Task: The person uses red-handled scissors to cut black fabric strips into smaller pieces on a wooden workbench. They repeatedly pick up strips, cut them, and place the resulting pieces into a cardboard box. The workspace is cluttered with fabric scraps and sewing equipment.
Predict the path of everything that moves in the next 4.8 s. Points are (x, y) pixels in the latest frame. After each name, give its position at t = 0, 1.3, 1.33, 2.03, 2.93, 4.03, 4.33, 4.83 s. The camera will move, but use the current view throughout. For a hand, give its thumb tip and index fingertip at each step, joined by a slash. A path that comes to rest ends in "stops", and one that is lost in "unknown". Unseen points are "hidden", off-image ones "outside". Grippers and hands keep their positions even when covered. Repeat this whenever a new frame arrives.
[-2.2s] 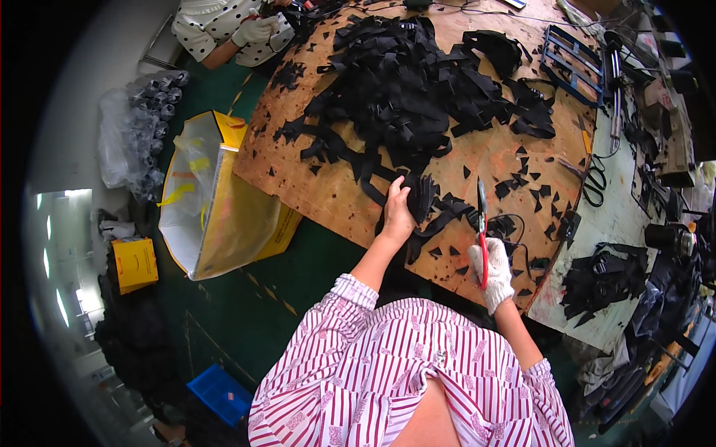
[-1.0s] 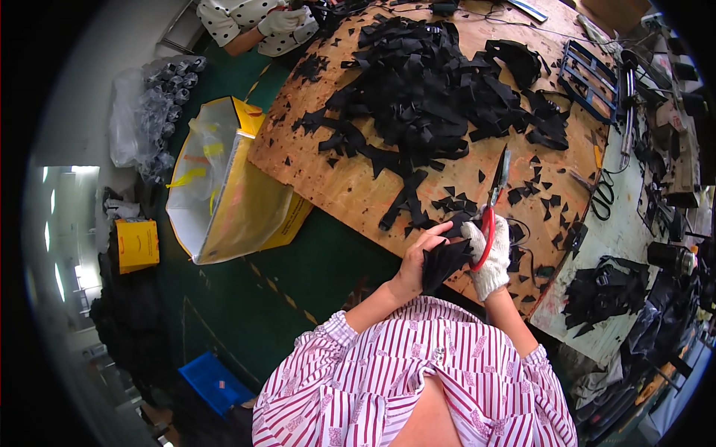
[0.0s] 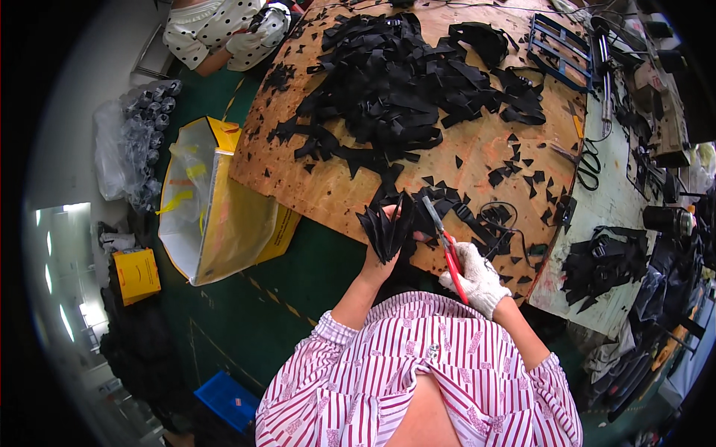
red-handled scissors: (444, 241) (441, 245) (441, 244) (440, 244) (481, 221) stops
bundle of black straps with triangular ends: (386, 229) (393, 239) (393, 239) (388, 237) (396, 245) (336, 200) (365, 160) (322, 181)
left hand: (406, 228)/(404, 212) (399, 231)/(406, 224) (398, 230)/(406, 224) (390, 227)/(403, 224) (390, 229)/(401, 220) (349, 205)/(340, 195) (358, 158)/(362, 154) (341, 186)/(336, 189)
right hand: (440, 280)/(456, 250) (434, 270)/(444, 259) (434, 270)/(444, 260) (436, 269)/(442, 260) (471, 239)/(474, 232) (464, 237)/(470, 232) stops

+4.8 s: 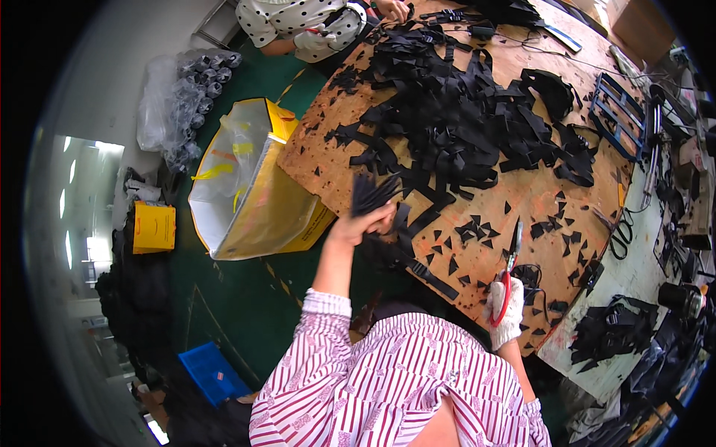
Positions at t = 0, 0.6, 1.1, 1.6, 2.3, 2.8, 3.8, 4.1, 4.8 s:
red-handled scissors: (509, 269) (496, 260) (497, 264) (490, 254) (470, 267) (453, 275) stops
bundle of black straps with triangular ends: (373, 197) (366, 162) (377, 165) (285, 205) (330, 230) (372, 233) (398, 244) stops
left hand: (391, 206)/(385, 208) (369, 175)/(367, 170) (383, 158)/(379, 162) (306, 190)/(283, 176) (360, 235)/(360, 210) (397, 231)/(393, 223) (427, 249)/(421, 240) (428, 250)/(423, 239) (428, 254)/(423, 248)
right hand: (494, 284)/(498, 279) (481, 280)/(491, 273) (488, 281)/(495, 275) (475, 274)/(486, 270) (458, 296)/(470, 280) (446, 310)/(460, 285) (444, 302)/(451, 290) (446, 299)/(449, 290) (451, 295)/(451, 289)

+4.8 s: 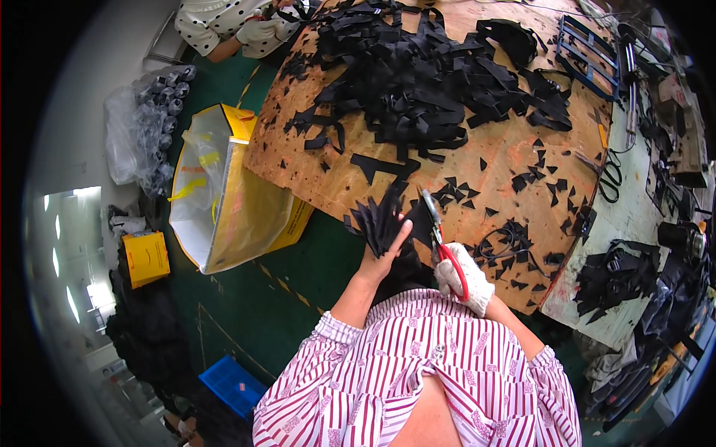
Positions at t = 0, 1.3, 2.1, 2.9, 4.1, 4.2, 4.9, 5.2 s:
red-handled scissors: (439, 239) (363, 166) (410, 172) (459, 238) (459, 245) (459, 245) (463, 244) (471, 243)
bundle of black straps with triangular ends: (378, 223) (329, 238) (346, 194) (376, 215) (411, 224) (411, 224) (423, 221) (439, 227)
left hand: (408, 225)/(403, 219) (370, 250)/(371, 242) (379, 203)/(387, 194) (404, 205)/(402, 202) (436, 224)/(428, 217) (436, 224)/(429, 217) (444, 223)/(437, 217) (454, 227)/(445, 216)
right hand: (439, 263)/(439, 257) (386, 175)/(380, 157) (392, 203)/(403, 186) (453, 275)/(470, 244) (448, 273)/(464, 251) (448, 273)/(463, 252) (453, 273)/(464, 259) (459, 270)/(470, 260)

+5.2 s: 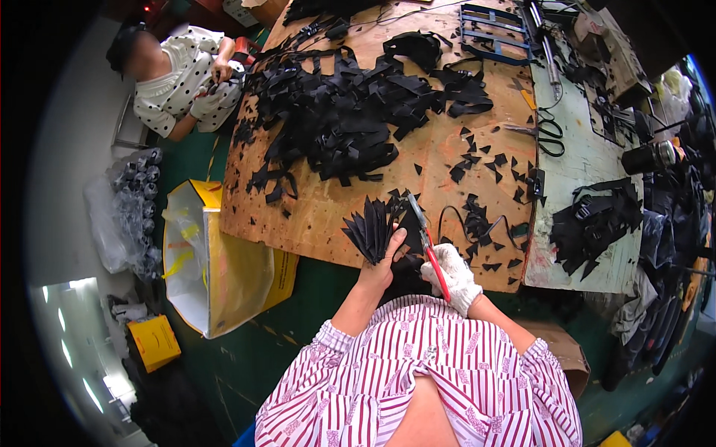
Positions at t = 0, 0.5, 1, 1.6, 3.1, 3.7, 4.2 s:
red-handled scissors: (426, 242) (467, 232) (506, 238) (549, 283) (545, 318) (551, 318) (555, 321)
bundle of black straps with triangular ends: (373, 231) (376, 227) (378, 196) (552, 86) (607, 216) stops
single black strap with triangular end: hidden hidden hidden (600, 268) (597, 268) (692, 237) (691, 240)
left hand: (402, 232)/(393, 225) (407, 230)/(399, 224) (407, 191)/(395, 166) (619, 95)/(609, 84) (580, 257)/(589, 259) (677, 222)/(679, 220) (682, 207)/(679, 207)
right hand: (421, 269)/(431, 258) (455, 252)/(457, 244) (497, 256)/(497, 248) (538, 292)/(538, 288) (538, 319)/(536, 318) (543, 319)/(540, 319) (548, 320)/(546, 320)

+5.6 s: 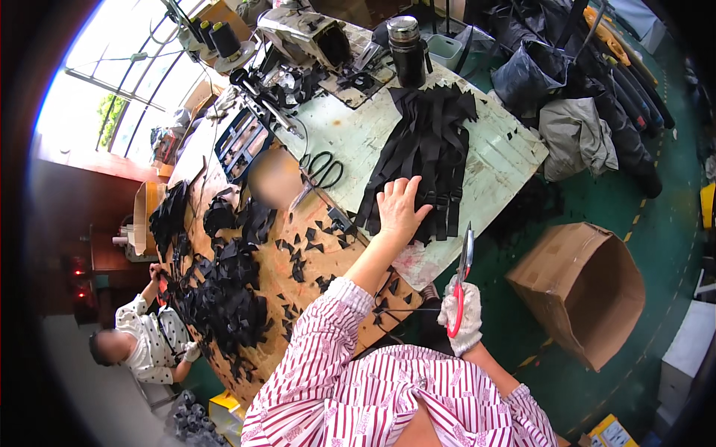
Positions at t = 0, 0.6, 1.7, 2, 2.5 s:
red-handled scissors: (460, 283) (458, 282) (479, 204) (470, 185) (473, 204)
left hand: (426, 207)/(418, 179) (413, 194)/(407, 178) (425, 195)/(429, 189) (432, 208)/(438, 201) (452, 147)/(440, 131)
right hand: (446, 298)/(455, 291) (443, 298)/(453, 288) (452, 214)/(468, 210) (446, 199)/(459, 192) (446, 221)/(464, 211)

